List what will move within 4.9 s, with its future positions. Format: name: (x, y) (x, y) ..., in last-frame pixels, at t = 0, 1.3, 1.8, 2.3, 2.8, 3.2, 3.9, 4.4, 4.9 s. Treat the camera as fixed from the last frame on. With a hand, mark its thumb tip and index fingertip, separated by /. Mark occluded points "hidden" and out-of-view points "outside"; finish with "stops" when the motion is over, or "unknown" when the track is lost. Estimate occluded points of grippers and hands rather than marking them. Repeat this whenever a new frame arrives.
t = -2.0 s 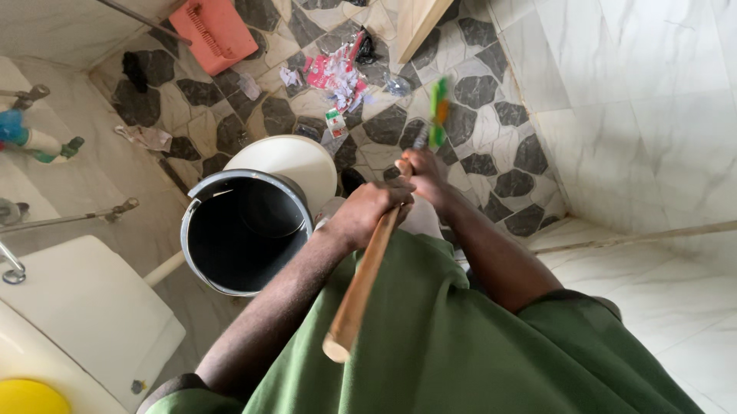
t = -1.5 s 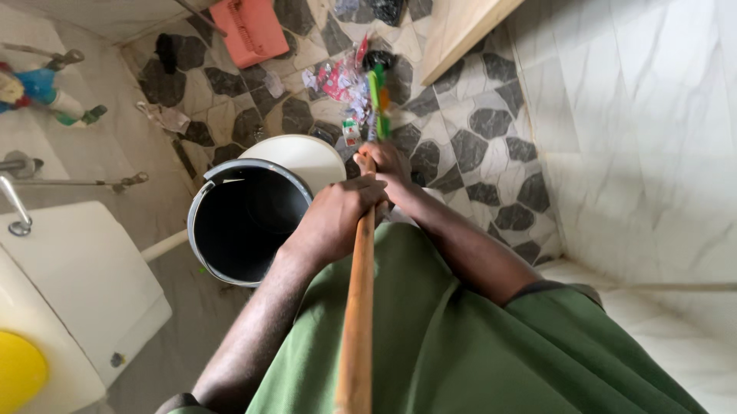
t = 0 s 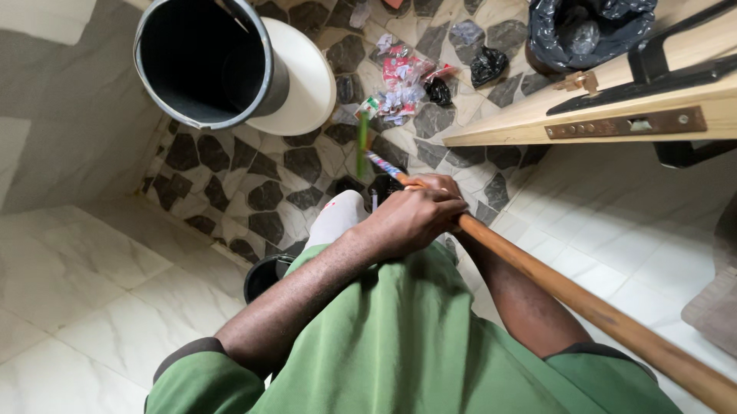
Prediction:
green broom with wooden handle: (443, 207) (414, 171) (440, 151) (448, 156) (423, 135) (429, 112) (402, 82) (389, 15) outside
pile of crumpled paper and red wrappers: (403, 83) (403, 83) (403, 83) (403, 83) (403, 83) (415, 48) (412, 51) (434, 33) (434, 33)
small crumpled black plastic bag: (438, 91) (438, 91) (438, 91) (438, 91) (438, 91) (438, 91) outside (458, 92) (458, 92)
left hand: (453, 230)/(463, 208) (414, 176)/(417, 172) (438, 154)/(444, 147) (453, 159)/(461, 149) (420, 136)/(431, 124) (417, 108)/(442, 98) (388, 74)/(405, 62) outside outside
right hand: (416, 190)/(414, 178) (384, 164)/(384, 162) (404, 138)/(403, 131) (410, 134)/(411, 127) (387, 114)/(390, 107) (408, 96)/(415, 91) (386, 70)/(395, 66) (377, 14)/(388, 13) outside

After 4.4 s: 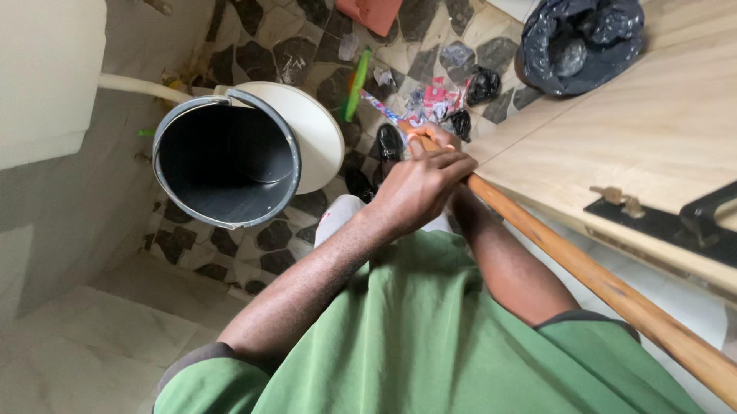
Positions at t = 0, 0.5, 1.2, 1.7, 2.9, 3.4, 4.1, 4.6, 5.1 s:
green broom with wooden handle: (449, 161) (442, 59) (499, 31) (486, 35) outside outside outside outside outside
pile of crumpled paper and red wrappers: (438, 101) (438, 101) (423, 85) stops
crumpled white paper scrap: (383, 76) (383, 76) outside hidden hidden hidden hidden hidden hidden
pale paper piece: (348, 47) (348, 47) outside (424, 64) stops
left hand: (456, 183)/(470, 162) (451, 62)/(454, 40) (522, 8)/outside (506, 16)/outside outside outside outside outside outside
right hand: (419, 131)/(427, 123) (398, 41)/(404, 33) (450, 18)/(458, 10) (440, 32)/(448, 21) outside outside outside outside outside

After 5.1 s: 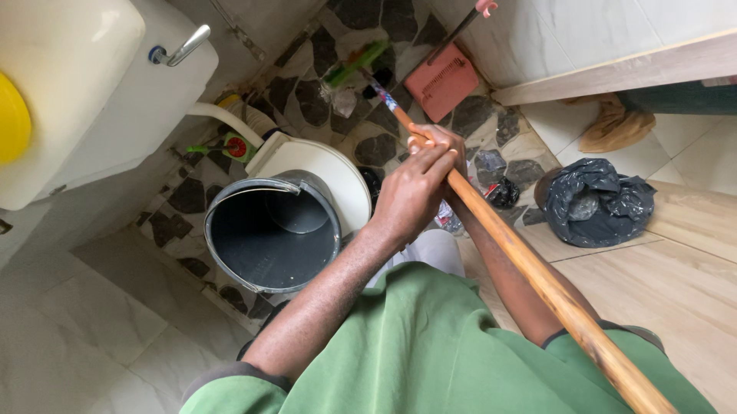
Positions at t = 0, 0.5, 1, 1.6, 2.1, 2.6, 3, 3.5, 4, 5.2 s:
green broom with wooden handle: (435, 155) (430, 186) (476, 221) (513, 251) (551, 285) (565, 308) (588, 328) (592, 307) (630, 350) (651, 292)
pile of crumpled paper and red wrappers: (447, 214) (447, 214) (447, 214) (447, 214) (447, 214) (447, 214) (510, 223) (587, 259) (615, 281) (453, 202)
black rag: (378, 80) (384, 95) (436, 144) (476, 165) (475, 148) (475, 148) (475, 148) (475, 148) (660, 268) hidden
left hand: (439, 183)/(450, 156) (432, 203)/(439, 182) (482, 247)/(492, 225) (525, 277)/(531, 260) (562, 306)/(578, 291) (584, 331)/(598, 314) (610, 357)/(627, 342) (610, 333)/(625, 320) (653, 381)/(669, 372) (674, 332)/(699, 307)
right hand: (415, 143)/(414, 130) (407, 169)/(408, 156) (449, 206)/(451, 193) (485, 236)/(486, 224) (516, 265)/(516, 249) (530, 281)/(527, 268) (559, 298)/(559, 286) (560, 282)/(562, 268) (588, 317)/(593, 303) (593, 261)/(595, 254)

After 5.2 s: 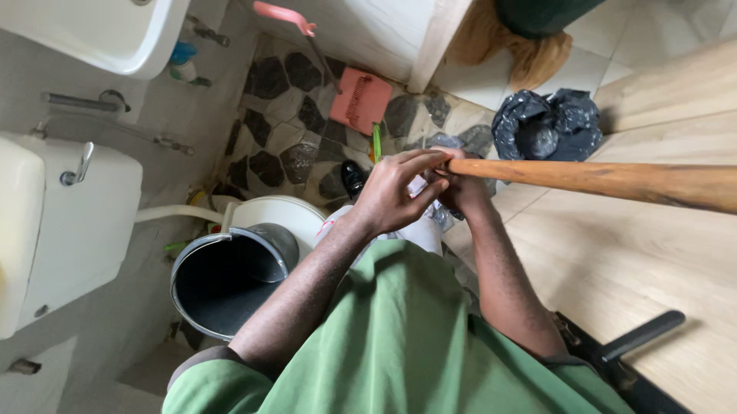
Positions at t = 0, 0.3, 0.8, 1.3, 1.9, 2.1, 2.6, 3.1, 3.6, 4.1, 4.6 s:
green broom with wooden handle: (451, 167) (397, 127) (364, 68) (331, 44) (315, 36) (320, 34) (362, 42) (481, 109) (498, 140) (478, 129) (422, 111)
pink long-handled dustpan: (360, 100) (360, 100) (360, 100) (360, 100) (306, 55) (309, 56) (330, 71) (363, 88) (384, 101) (363, 119) (324, 107)
left hand: (443, 186)/(446, 154) (389, 137)/(388, 114) (304, 36)/(311, 34) (274, 8)/(285, 15) (281, 8)/(275, 20) (285, 17)/(284, 28) (321, 36)/(329, 46) (328, 52)/(344, 66) (364, 75)/(353, 106) (342, 106)/(333, 111) (306, 108)/(297, 117)
right hand: (422, 169)/(428, 163) (380, 131)/(379, 124) (333, 68)/(333, 61) (316, 46)/(316, 22) (303, 29)/outside (304, 31)/(300, 5) (342, 39)/(339, 36) (453, 105)/(453, 112) (489, 119)/(475, 129) (478, 124)/(460, 120) (395, 97)/(396, 96)

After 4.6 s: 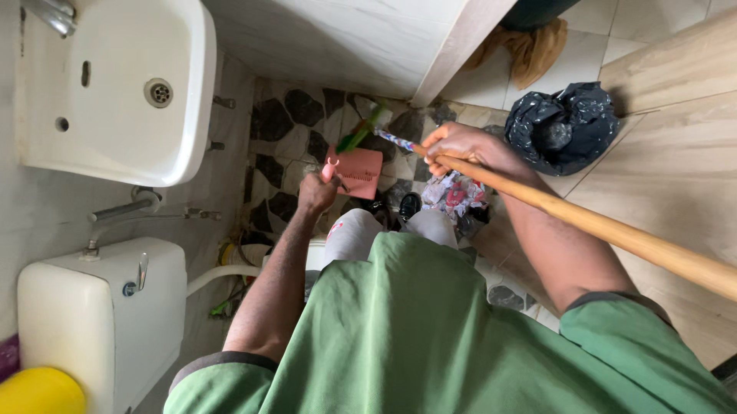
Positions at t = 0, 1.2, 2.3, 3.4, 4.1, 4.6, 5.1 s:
green broom with wooden handle: (455, 163) (514, 216) (574, 285) (461, 286) (441, 331) (437, 278) (438, 282)
pink long-handled dustpan: (354, 171) (372, 154) (497, 160) (476, 147) (463, 164) (481, 160) (483, 153)
pile of crumpled paper and red wrappers: (456, 193) (456, 193) (456, 193) (456, 193) (456, 193) (530, 197) (514, 184)
left hand: (338, 177)/(328, 184) (360, 162)/(351, 165) (499, 151)/(465, 150) (469, 136)/(455, 127) (454, 157)/(452, 143) (478, 162)/(462, 146) (482, 153)/(466, 138)
right hand: (426, 156)/(424, 150) (508, 217)/(508, 206) (569, 273)/(567, 262) (460, 280)/(470, 279) (451, 316)/(450, 317) (449, 266)/(455, 265) (450, 259)/(452, 260)

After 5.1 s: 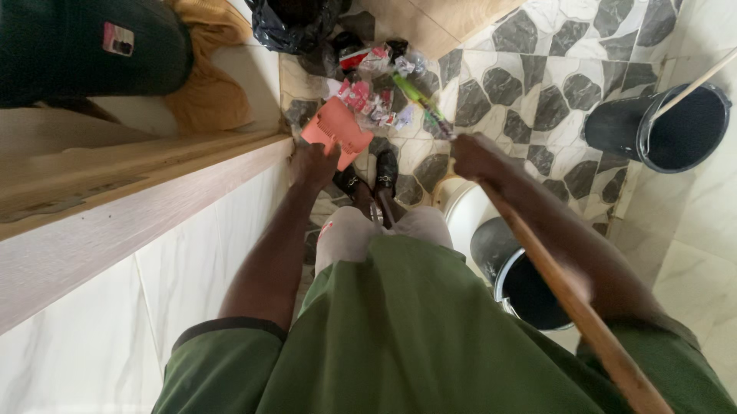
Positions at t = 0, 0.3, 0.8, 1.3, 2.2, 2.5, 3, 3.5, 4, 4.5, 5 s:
green broom with wooden handle: (484, 178) (428, 194) (458, 201) (502, 222) (512, 189) (492, 172) (511, 136) (555, 112) (594, 110) (567, 121) (556, 121)
pink long-handled dustpan: (336, 131) (331, 135) (317, 132) (285, 134) (268, 68) (243, 13) outside outside outside outside (262, 1)
pile of crumpled paper and red wrappers: (366, 99) (341, 118) (327, 123) (289, 124) (284, 44) outside outside outside outside hidden hidden
left hand: (338, 144)/(325, 156) (338, 162)/(323, 150) (332, 169)/(326, 158) (346, 166)/(322, 159) (422, 114)/(422, 129) (431, 89)/(409, 93) (419, 89)/(405, 65) (434, 111)/(426, 100) (436, 115)/(437, 90) (441, 119)/(443, 96) (440, 111)/(432, 84)
right hand: (457, 166)/(458, 160) (413, 183)/(415, 175) (452, 202)/(451, 197) (501, 239)/(495, 211) (504, 199)/(495, 177) (479, 177)/(469, 161) (502, 136)/(493, 120) (553, 116)/(536, 101) (592, 122)/(575, 104) (556, 116)/(535, 103) (551, 117)/(537, 106)

